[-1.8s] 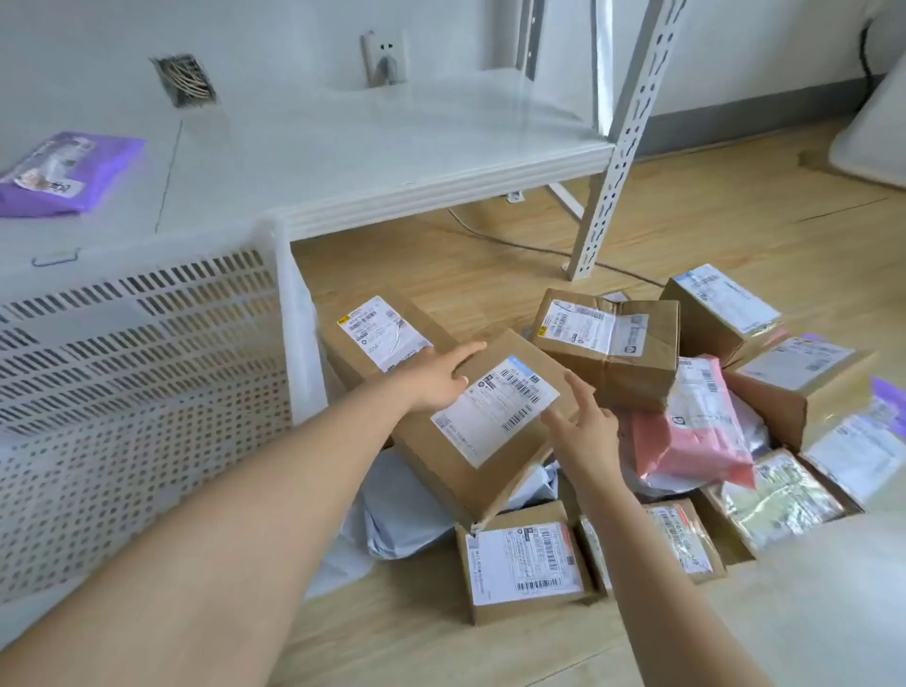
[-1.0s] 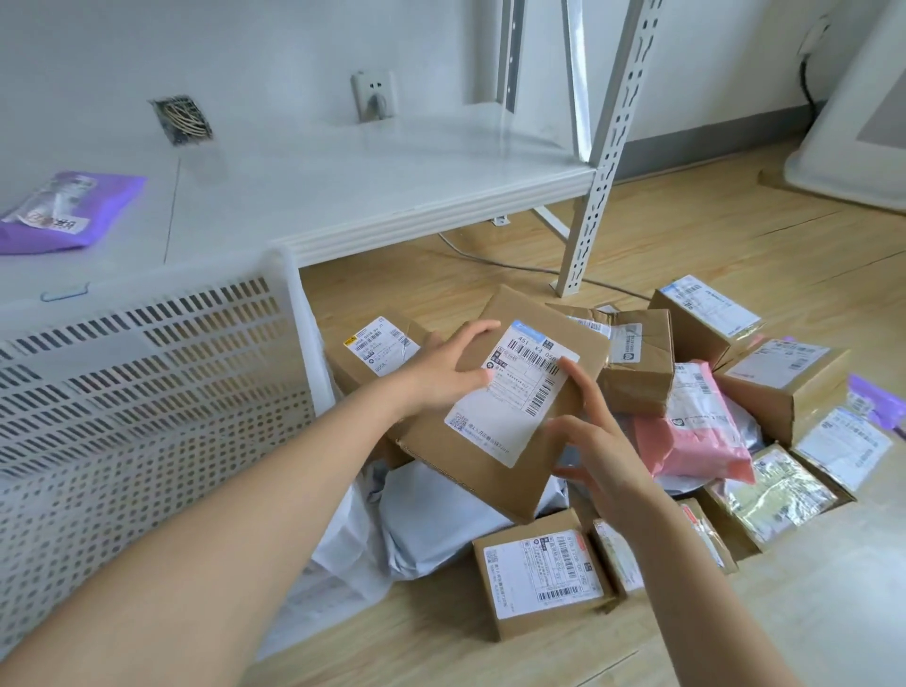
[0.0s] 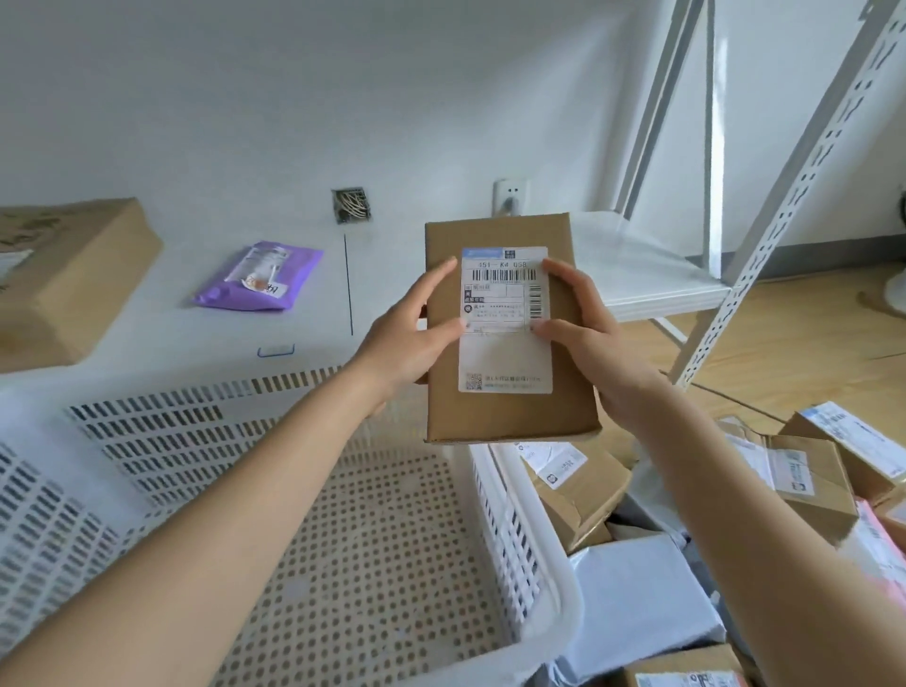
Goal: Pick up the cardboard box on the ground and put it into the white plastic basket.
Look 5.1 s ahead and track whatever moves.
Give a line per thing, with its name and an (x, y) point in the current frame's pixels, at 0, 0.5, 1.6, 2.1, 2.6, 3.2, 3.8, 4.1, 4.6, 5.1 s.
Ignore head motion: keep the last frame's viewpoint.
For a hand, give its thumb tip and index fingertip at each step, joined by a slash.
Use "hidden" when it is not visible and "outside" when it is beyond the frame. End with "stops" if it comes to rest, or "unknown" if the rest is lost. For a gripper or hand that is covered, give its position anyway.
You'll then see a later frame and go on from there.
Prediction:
flat cardboard box with blue-marked label: (507, 327) (381, 423) (412, 479) (409, 481) (422, 493) stops
cardboard box with yellow-marked label: (569, 482) (569, 482) (569, 482) (569, 482) (569, 482) (569, 482) (569, 482) (569, 482) (581, 469) (643, 436)
left hand: (462, 318)/(457, 254) (354, 395)/(353, 350) (392, 493)/(382, 456) (393, 495)/(381, 462) (376, 455)/(381, 442) (456, 399)/(459, 378) (536, 421)/(521, 396) (540, 457)/(518, 433) (537, 479)/(506, 449) (588, 433)/(556, 400)
right hand: (533, 325)/(537, 263) (410, 411)/(409, 359) (446, 482)/(433, 448) (442, 499)/(430, 462) (439, 432)/(426, 418) (604, 393)/(569, 392) (646, 407)/(610, 405) (617, 434)/(583, 421) (596, 454)/(572, 428) (652, 420)/(629, 391)

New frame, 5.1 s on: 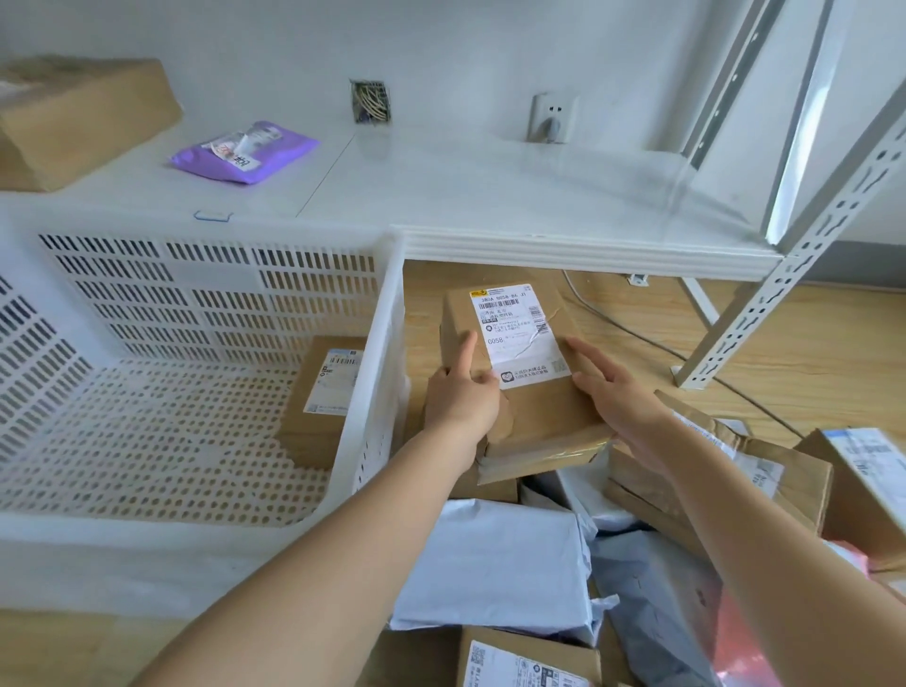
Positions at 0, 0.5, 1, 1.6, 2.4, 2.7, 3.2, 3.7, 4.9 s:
cardboard box with yellow-marked label: (524, 371) (531, 257) (362, 190) (281, 289) (334, 354) (320, 351) (322, 361) stops
plain cardboard box with white label: (484, 487) (484, 487) (484, 487) (484, 487) (484, 487) (484, 487) (484, 487) (484, 487) (468, 437)
left hand: (487, 366)/(468, 322) (489, 248)/(481, 202) (320, 163)/(325, 122) (249, 269)/(256, 236) (297, 358)/(301, 322) (283, 337)/(294, 314) (323, 280)/(333, 262) (470, 325)/(466, 299) (446, 436)/(425, 412)
right hand: (574, 371)/(559, 332) (593, 276)/(590, 224) (422, 204)/(424, 158) (313, 287)/(323, 256) (341, 354)/(356, 322) (331, 326)/(339, 313) (458, 309)/(453, 318) (592, 363)/(563, 348) (506, 467)/(499, 422)

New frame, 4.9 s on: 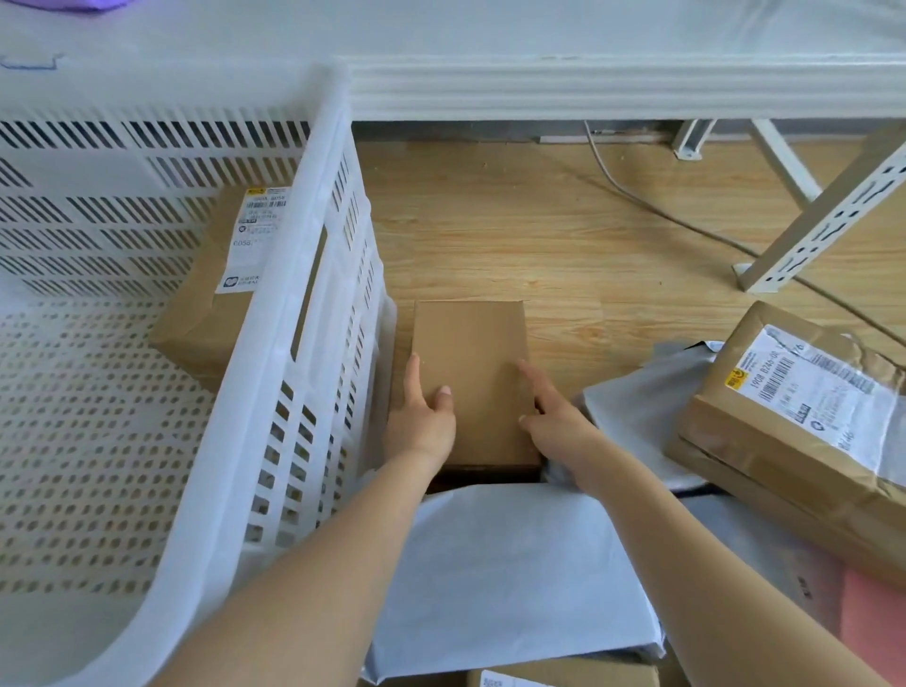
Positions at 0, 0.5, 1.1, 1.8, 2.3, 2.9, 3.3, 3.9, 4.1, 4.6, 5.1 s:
plain cardboard box with white label: (471, 382) (498, 309) outside outside outside outside outside (161, 324) (173, 331) (140, 334) (140, 334)
left hand: (441, 382)/(411, 350) (460, 315)/(426, 271) (479, 25)/outside outside outside outside outside (124, 357)/(152, 290) (137, 358)/(156, 294) (38, 300)/(75, 277) outside
right hand: (525, 419)/(513, 357) (571, 359)/(565, 284) (778, 135)/outside outside unknown

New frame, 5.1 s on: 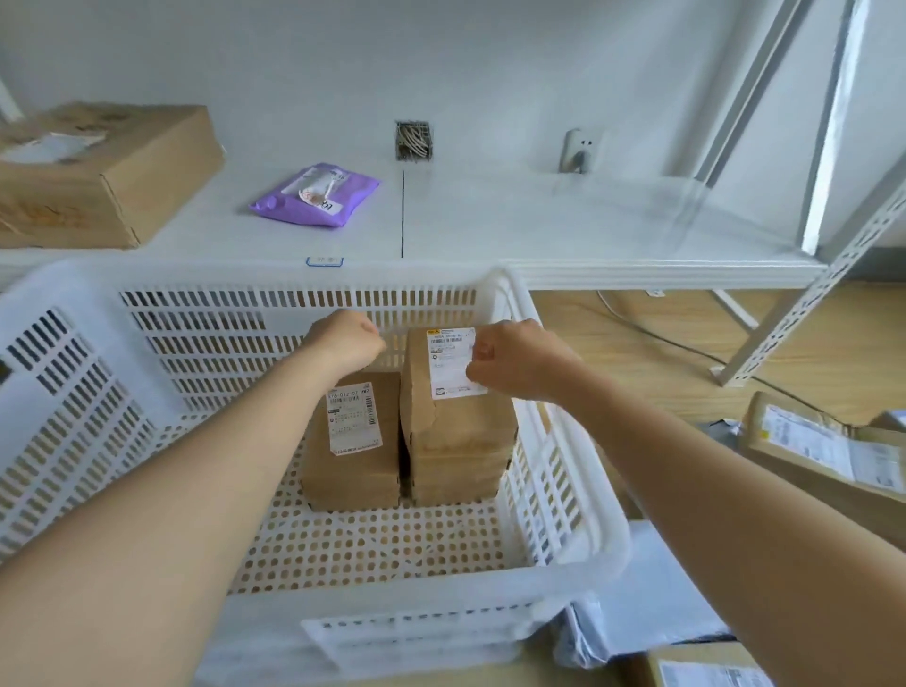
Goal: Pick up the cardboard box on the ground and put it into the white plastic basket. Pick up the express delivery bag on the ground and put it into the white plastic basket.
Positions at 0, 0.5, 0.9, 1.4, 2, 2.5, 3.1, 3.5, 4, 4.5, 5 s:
light gray delivery bag: (644, 602) (644, 602) (644, 602) (644, 602) (676, 558) (753, 433) (665, 216) (529, 232) (476, 231) (439, 213) (408, 232)
left hand: (369, 342)/(381, 343) (595, 342)/(592, 320) (675, 456)/(656, 404) (678, 646)/(622, 505) (659, 599)/(651, 473) (718, 465)/(727, 328) (584, 316)/(649, 156) (507, 261)/(456, 169) (440, 333)/(439, 173) (435, 219)/(361, 191) (368, 248)/(372, 245)
right hand: (474, 363)/(484, 374) (726, 402)/(727, 410) (789, 479)/(764, 467) (743, 633)/(674, 513) (736, 599)/(691, 478) (827, 474)/(776, 328) (732, 305)/(742, 150) (614, 314)/(592, 196) (536, 305)/(531, 163) (513, 236)/(566, 188) (472, 219)/(484, 226)

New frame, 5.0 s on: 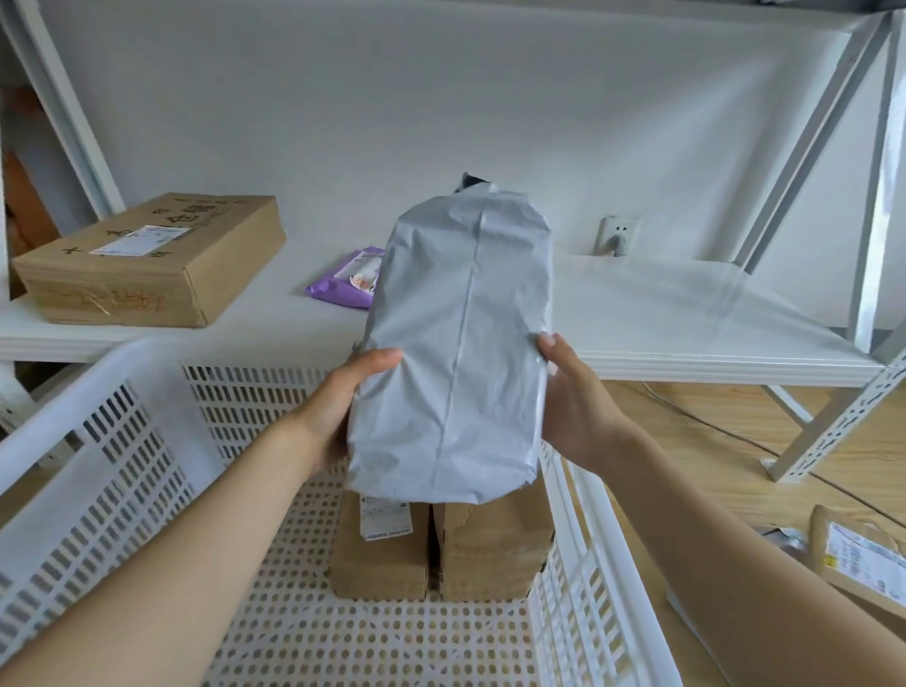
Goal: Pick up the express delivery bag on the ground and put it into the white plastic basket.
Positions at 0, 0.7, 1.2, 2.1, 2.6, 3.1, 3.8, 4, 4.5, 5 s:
light gray delivery bag: (456, 347) (349, 393) (362, 452) (397, 485) (398, 471) stops
dented cardboard box with creased label: (861, 564) (861, 564) (861, 564) (861, 564) (861, 564) (861, 564) (871, 596) (875, 570) (835, 493) (732, 399)
left hand: (419, 366)/(420, 353) (362, 390)/(301, 316) (361, 451)/(351, 381) (391, 436)/(379, 406) (504, 421)/(498, 394) (719, 460)/(701, 427) (857, 563)/(816, 509) (884, 548)/(841, 481) (818, 482)/(793, 399) (704, 416)/(691, 283)
right hand: (518, 342)/(526, 331) (398, 386)/(434, 331) (400, 445)/(397, 384) (449, 459)/(441, 427) (659, 436)/(623, 411) outside/(869, 486) outside outside outside (853, 416)/(881, 354)

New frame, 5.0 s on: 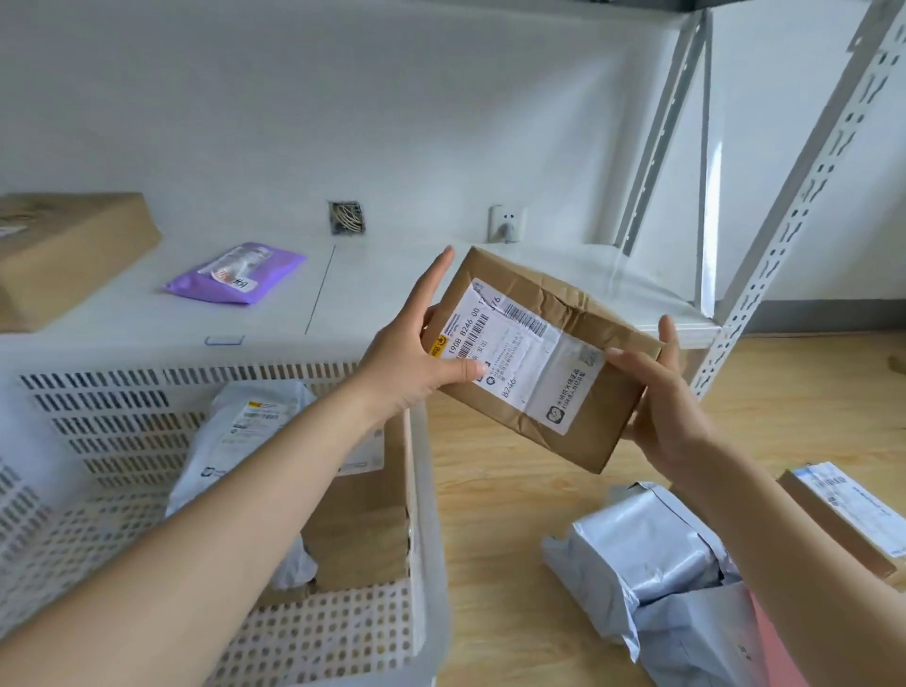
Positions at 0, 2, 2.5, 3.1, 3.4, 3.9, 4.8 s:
dented cardboard box with creased label: (538, 358) (343, 611) (345, 641) (346, 619) (346, 619) (346, 619) hidden
left hand: (483, 371)/(453, 245) (302, 628)/(326, 518) (285, 677)/(338, 580) (280, 608)/(286, 600) (294, 488)/(277, 501) (470, 391)/(464, 383) (664, 581)/(641, 494)
right hand: (604, 358)/(650, 306) (372, 587)/(389, 526) (382, 646)/(385, 615) (354, 523)/(351, 527) (375, 431)/(378, 426) (584, 421)/(585, 424) (703, 558)/(666, 515)

